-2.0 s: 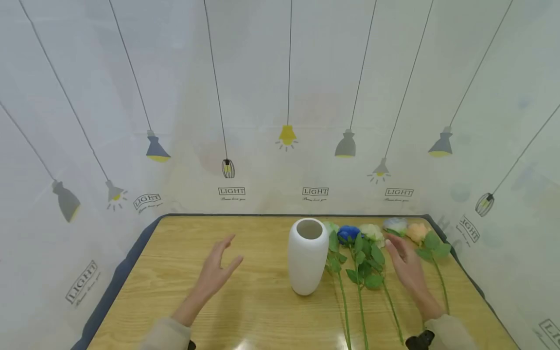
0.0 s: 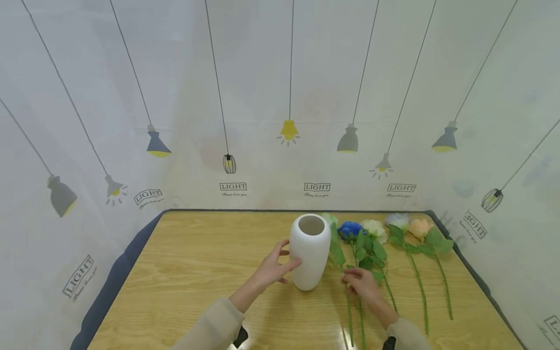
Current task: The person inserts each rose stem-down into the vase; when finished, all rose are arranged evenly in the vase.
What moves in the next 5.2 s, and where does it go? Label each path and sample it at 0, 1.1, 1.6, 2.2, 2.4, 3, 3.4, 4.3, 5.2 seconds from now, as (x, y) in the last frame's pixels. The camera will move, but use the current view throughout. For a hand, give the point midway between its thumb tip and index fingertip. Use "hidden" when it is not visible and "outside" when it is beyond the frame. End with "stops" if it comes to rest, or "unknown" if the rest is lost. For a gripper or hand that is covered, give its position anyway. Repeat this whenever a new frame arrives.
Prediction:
pale green rose: (337, 255) (371, 204) (395, 187) (386, 159) (366, 157) (295, 169) (290, 186) (298, 195) (298, 195)
right hand: (342, 268) (360, 232) (374, 206) (355, 191) (340, 197) (311, 222) (314, 227) (334, 215) (357, 253)

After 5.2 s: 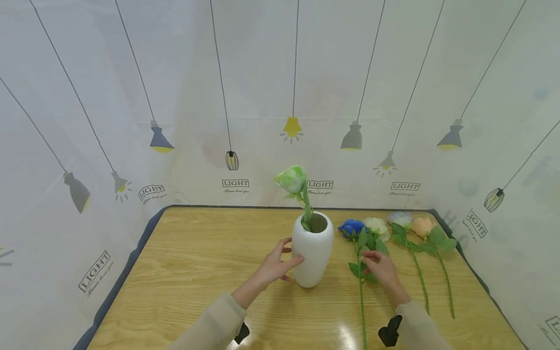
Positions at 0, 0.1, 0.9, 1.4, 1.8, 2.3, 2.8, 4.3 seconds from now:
deep blue rose: (359, 260) (359, 260) (357, 258) (356, 256) (359, 247) (362, 236) (363, 218) (413, 155)
right hand: (359, 251) (359, 253) (354, 263) (353, 261) (357, 254) (360, 243) (359, 230) (388, 166)

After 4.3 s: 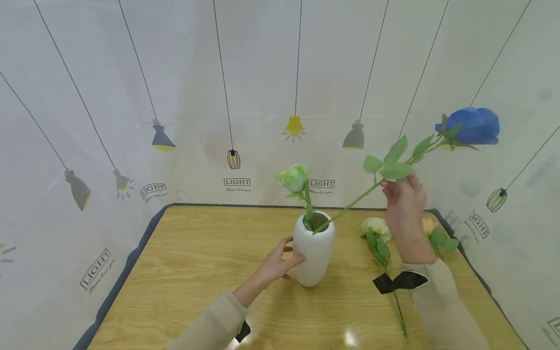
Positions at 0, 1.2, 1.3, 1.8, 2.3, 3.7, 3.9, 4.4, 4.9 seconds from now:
deep blue rose: (416, 157) (309, 179) (305, 182) (295, 193) (303, 201) stops
right hand: (390, 167) (312, 207) (309, 210) (306, 219) (324, 211) (310, 209) (329, 196) (359, 208) (374, 231)

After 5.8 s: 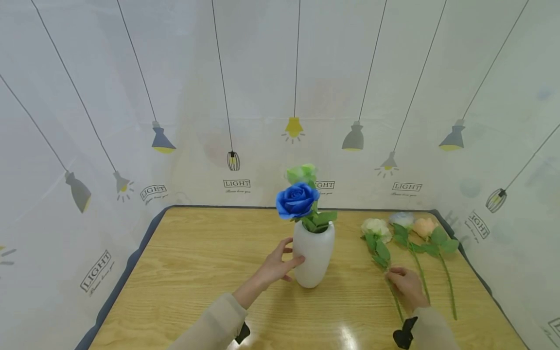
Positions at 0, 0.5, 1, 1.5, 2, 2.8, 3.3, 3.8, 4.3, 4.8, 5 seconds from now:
cream white rose: (382, 254) (381, 253) (375, 230) (375, 203) (383, 183) (363, 153) (324, 169) (331, 194) stops
right hand: (383, 268) (380, 263) (372, 247) (367, 225) (368, 204) (346, 188) (325, 209) (325, 213) (334, 210) (369, 216) (381, 226)

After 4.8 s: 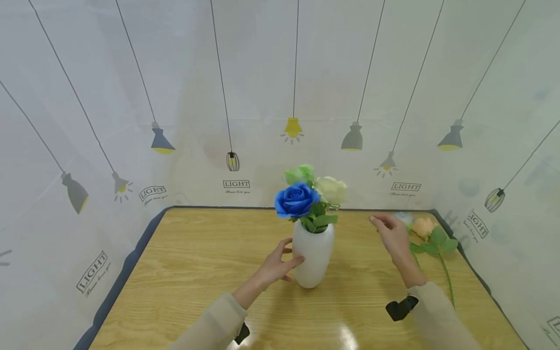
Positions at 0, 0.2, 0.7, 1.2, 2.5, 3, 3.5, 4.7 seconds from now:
pale blue rose: (405, 221) (405, 221) (405, 221) (405, 221) (407, 249) (392, 240) (382, 213) (387, 136)
right hand: (368, 216) (380, 226) (404, 245) (423, 264) (409, 276) (397, 265) (383, 244) (366, 190)

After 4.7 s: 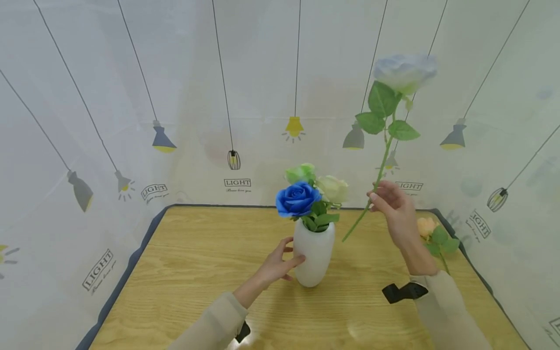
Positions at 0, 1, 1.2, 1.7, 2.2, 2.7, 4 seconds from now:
pale blue rose: (389, 134) (314, 153) (303, 161) (303, 169) (328, 195) stops
right hand: (368, 189) (324, 207) (322, 215) (325, 222) (344, 199) (356, 194) (425, 246)

